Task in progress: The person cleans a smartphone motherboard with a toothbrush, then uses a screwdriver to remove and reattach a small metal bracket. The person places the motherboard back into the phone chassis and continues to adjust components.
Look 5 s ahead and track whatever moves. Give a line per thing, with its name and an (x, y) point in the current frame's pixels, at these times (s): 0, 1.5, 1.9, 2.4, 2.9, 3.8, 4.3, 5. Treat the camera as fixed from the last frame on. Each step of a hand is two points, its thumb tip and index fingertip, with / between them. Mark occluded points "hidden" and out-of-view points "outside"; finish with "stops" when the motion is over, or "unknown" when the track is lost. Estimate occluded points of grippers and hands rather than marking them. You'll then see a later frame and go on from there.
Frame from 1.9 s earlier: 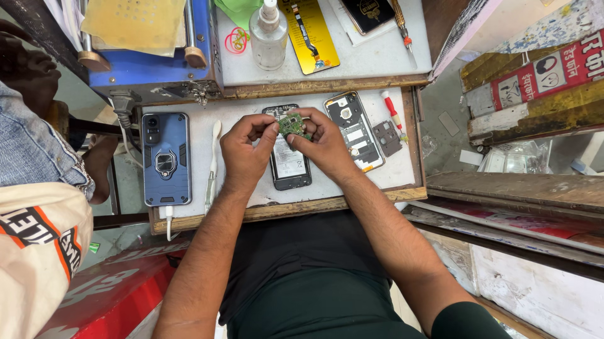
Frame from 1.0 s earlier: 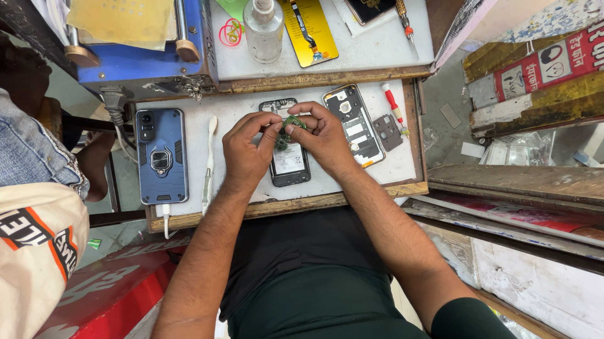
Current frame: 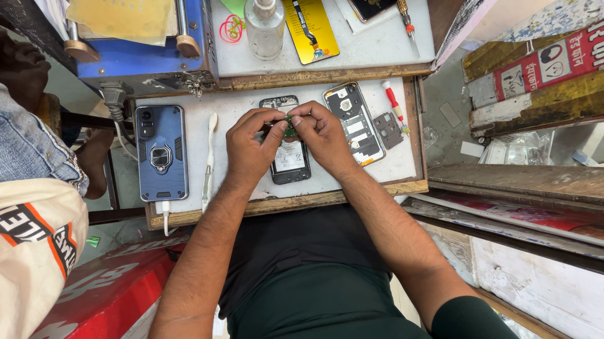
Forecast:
green smartphone motherboard: (289, 129) (289, 129) (288, 129) (289, 130) (296, 126) (285, 115) (324, 109) (301, 112)
left hand: (285, 123)/(282, 114) (287, 126)/(284, 119) (285, 124)/(282, 119) (287, 125)/(285, 120) (285, 124)/(283, 112) (270, 116)/(265, 101) (244, 112)/(245, 104) (256, 114)/(255, 106)
right hand: (296, 119)/(290, 117) (295, 122)/(292, 119) (295, 123)/(291, 119) (296, 122)/(293, 120) (306, 111)/(301, 107) (295, 120)/(292, 94) (328, 100)/(333, 83) (296, 119)/(300, 96)

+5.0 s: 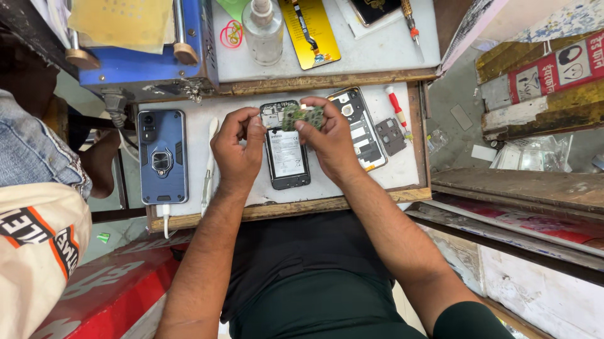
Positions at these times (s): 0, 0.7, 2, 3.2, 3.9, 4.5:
green smartphone motherboard: (302, 117) (286, 119) (290, 113) (275, 104) stops
left hand: (256, 119)/(256, 111) (274, 123)/(271, 107) (281, 123)/(276, 105) (264, 114)/(257, 96) stops
right hand: (296, 124)/(301, 100) (298, 125)/(294, 98) (356, 151)/(357, 145) (372, 154)/(369, 139) (366, 156)/(365, 147) (362, 159)/(368, 152)

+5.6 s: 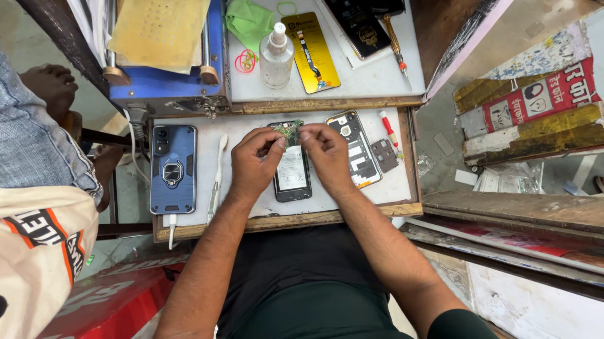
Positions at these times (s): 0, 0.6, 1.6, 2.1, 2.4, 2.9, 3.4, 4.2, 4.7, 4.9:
green smartphone motherboard: (289, 134) (287, 136) (298, 136) (298, 138) (298, 138) (301, 140) (304, 140) (296, 141) stops
left hand: (284, 139)/(284, 134) (269, 127)/(266, 123) (285, 142)/(284, 137) (292, 142)/(288, 133) (293, 143)/(290, 134) (294, 144)/(292, 136) (293, 150)/(296, 136) (288, 145)/(285, 138) (282, 141)/(280, 140) (285, 144)/(280, 143)
right hand: (301, 133)/(299, 127) (294, 135)/(294, 125) (289, 146)/(298, 131) (292, 141)/(295, 134) (293, 139)/(296, 135) (292, 139)/(291, 135) (298, 138)/(296, 135) stops

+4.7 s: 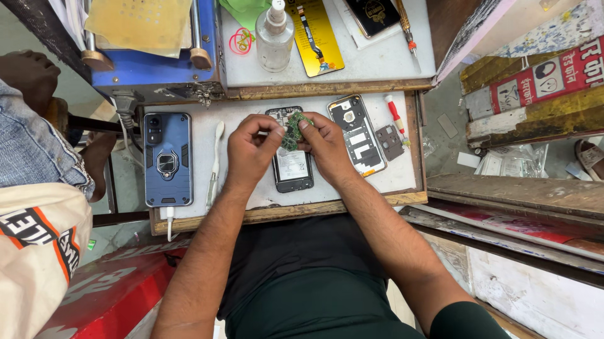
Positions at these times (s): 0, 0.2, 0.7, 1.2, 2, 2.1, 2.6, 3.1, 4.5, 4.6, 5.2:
left hand: (282, 129)/(279, 127) (285, 132)/(280, 130) (288, 132)/(283, 129) (290, 131)/(286, 126) (290, 133)/(288, 127) (291, 133)/(288, 128) stops
right hand: (301, 121)/(290, 118) (302, 122)/(291, 122) (301, 124)/(292, 122) (302, 124)/(292, 120) (299, 127)/(295, 125) (298, 127)/(294, 125) (302, 126)/(298, 124) stops

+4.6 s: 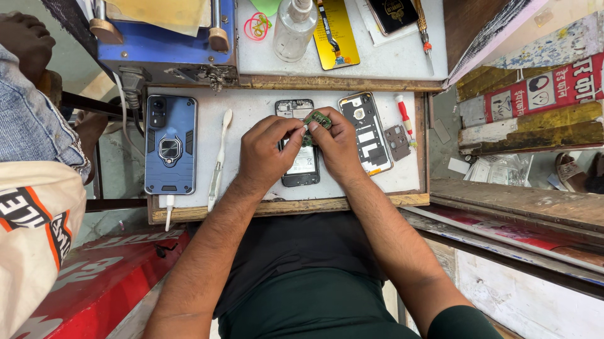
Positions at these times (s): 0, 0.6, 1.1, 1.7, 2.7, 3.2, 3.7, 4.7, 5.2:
green smartphone motherboard: (314, 123) (315, 123) (316, 125) (314, 125) (283, 108) (296, 107) stops
left hand: (303, 130)/(300, 123) (302, 130)/(301, 124) (303, 131)/(300, 124) (300, 130)/(300, 122) (274, 96)/(270, 84) (282, 108)/(279, 83) (292, 115)/(284, 86) (291, 118)/(284, 91) (285, 111)/(287, 86)
right hand: (310, 122)/(307, 121) (311, 123)/(308, 120) (310, 124)/(307, 121) (310, 123)/(307, 117) (328, 99)/(331, 75) (327, 106)/(322, 84) (331, 107)/(325, 85) (331, 107)/(326, 84) (329, 112)/(325, 85)

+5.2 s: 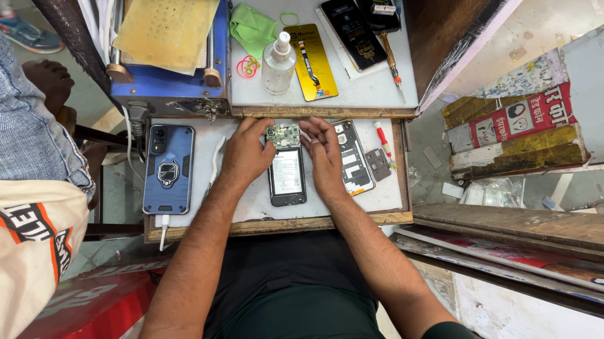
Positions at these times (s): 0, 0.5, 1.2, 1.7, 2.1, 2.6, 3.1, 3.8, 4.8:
right hand: (313, 138)/(309, 114) (314, 139)/(309, 115) (302, 152)/(303, 133) (309, 152)/(307, 137) (307, 154)/(300, 139) (310, 153)/(303, 133) (298, 157)/(297, 137) (285, 175)/(293, 144) (297, 155)/(311, 119)

